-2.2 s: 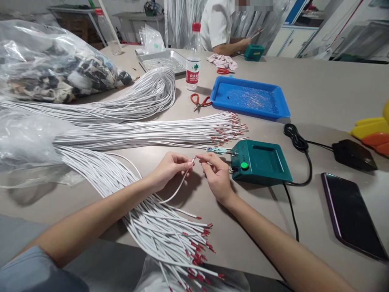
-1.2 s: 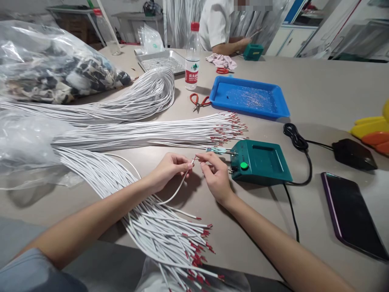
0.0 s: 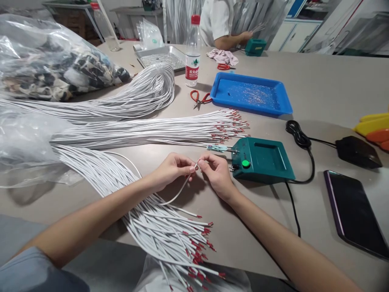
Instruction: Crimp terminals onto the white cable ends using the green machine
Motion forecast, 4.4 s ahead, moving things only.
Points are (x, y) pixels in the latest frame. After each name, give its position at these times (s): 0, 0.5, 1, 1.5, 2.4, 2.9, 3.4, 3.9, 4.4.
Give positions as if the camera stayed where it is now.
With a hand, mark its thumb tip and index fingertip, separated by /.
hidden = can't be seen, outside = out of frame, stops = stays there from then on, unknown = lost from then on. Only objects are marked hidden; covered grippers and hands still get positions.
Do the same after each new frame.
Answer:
white cable with red tip: (178, 193) (178, 192) (177, 193) (175, 190) (176, 193) (173, 180) (171, 188) (173, 197) (172, 188)
left hand: (199, 169)/(196, 173) (199, 168)/(197, 171) (200, 167)/(196, 170) (196, 163)/(191, 164) (199, 167)/(195, 171) (191, 163)/(193, 168) (193, 165)/(192, 166) (198, 170)/(194, 174) (189, 159)/(190, 162)
right hand: (198, 160)/(200, 165) (202, 162)/(205, 170) (197, 161)/(198, 164) (202, 158)/(199, 157) (197, 161)/(196, 156) (196, 168)/(199, 172) (201, 162)/(193, 153) (201, 164)/(196, 166) (199, 164)/(199, 169)

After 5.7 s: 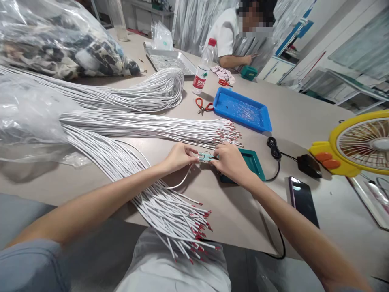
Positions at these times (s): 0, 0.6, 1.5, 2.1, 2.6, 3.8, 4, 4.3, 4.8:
white cable with red tip: (183, 180) (183, 179) (189, 187) hidden hidden hidden hidden hidden hidden
white cable with red tip: hidden hidden hidden hidden (174, 139) (194, 182) (193, 183) (194, 183) (191, 182)
left hand: (200, 161)/(200, 157) (198, 161)/(198, 156) (210, 173)/(215, 158) (209, 199)/(210, 195) (178, 134)/(178, 139) (214, 170)/(208, 172) (214, 169)/(208, 172) (215, 170)/(208, 176) (215, 166)/(209, 170)
right hand: (212, 160)/(216, 161) (220, 148)/(218, 149) (207, 167)/(205, 169) (242, 161)/(235, 169) (229, 167)/(225, 179) (212, 165)/(207, 165) (211, 163)/(208, 167) (214, 164)/(213, 168) (209, 167)/(207, 164)

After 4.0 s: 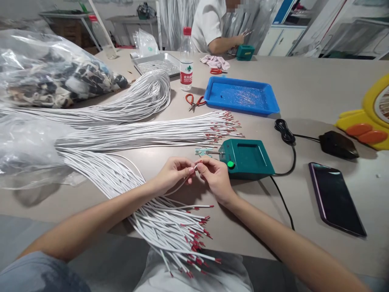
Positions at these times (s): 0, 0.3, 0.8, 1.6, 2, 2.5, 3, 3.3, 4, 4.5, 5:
right hand: (197, 163)/(196, 167) (198, 164)/(200, 167) (193, 167)/(193, 164) (199, 164)/(197, 159) (211, 160)/(211, 167) (198, 165)/(198, 168) (195, 167)/(199, 172) (197, 167)/(199, 174) (202, 169)/(193, 159) (201, 163)/(197, 159) (198, 166)/(200, 173)

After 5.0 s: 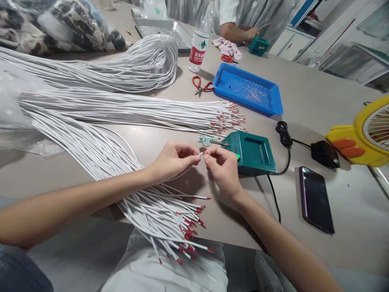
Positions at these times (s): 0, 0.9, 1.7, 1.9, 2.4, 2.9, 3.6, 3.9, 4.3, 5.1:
left hand: (203, 159)/(198, 160) (207, 157)/(198, 160) (202, 156)/(200, 159) (202, 158)/(199, 163) (205, 156)/(200, 161) (206, 154)/(200, 159) (204, 151)/(199, 156) (204, 152)/(201, 157) (203, 150)/(200, 154) (203, 159)/(199, 162)
right hand: (204, 155)/(205, 162) (203, 152)/(203, 157) (211, 153)/(207, 141) (212, 153)/(204, 142) (214, 154)/(203, 147) (214, 150)/(207, 148) (206, 152)/(205, 157) (208, 154)/(204, 140) (211, 152)/(205, 147) (207, 153)/(203, 158)

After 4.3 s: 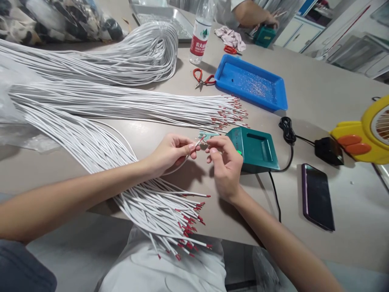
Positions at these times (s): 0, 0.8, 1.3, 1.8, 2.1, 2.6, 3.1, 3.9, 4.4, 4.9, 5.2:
white cable with red tip: (177, 168) (179, 169) (183, 174) (173, 170) (177, 174) (177, 171) (174, 163) (174, 167) (174, 168) (174, 169) (175, 174)
left hand: (203, 146)/(201, 151) (203, 156)/(199, 158) (208, 161)/(199, 173) (203, 149)/(197, 153) (203, 155)/(198, 160) (199, 157)/(196, 162) (192, 141)/(197, 131) (190, 148)/(195, 141) (189, 148)/(195, 141) (200, 148)/(204, 133) (204, 159)/(210, 140)
right hand: (212, 148)/(206, 143) (208, 149)/(203, 155) (208, 155)/(207, 165) (212, 147)/(205, 147) (209, 153)/(199, 143) (206, 149)/(205, 157) (215, 140)/(218, 131) (210, 145)/(213, 147) (217, 134)/(214, 131) (199, 153)/(197, 144) (198, 158)/(197, 152)

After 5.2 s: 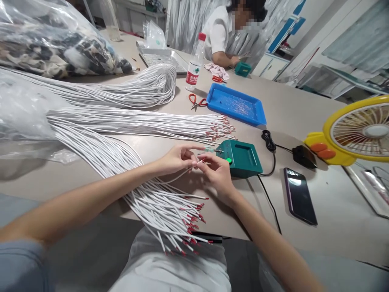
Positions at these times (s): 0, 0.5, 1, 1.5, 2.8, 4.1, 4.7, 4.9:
white cable with red tip: hidden hidden (170, 137) (185, 141) (186, 179) stops
left hand: (202, 162)/(206, 149) (204, 168)/(211, 159) (173, 137)/(173, 140) (180, 140)/(179, 141) (205, 163)/(203, 164) (205, 167)/(195, 166) (206, 169)/(194, 168) (204, 166)/(195, 167)
right hand: (198, 163)/(196, 159) (210, 156)/(206, 164) (205, 162)/(200, 170) (199, 164)/(195, 173) (205, 158)/(202, 158) (203, 161)/(201, 157) (203, 159)/(201, 163) (204, 158)/(202, 164)

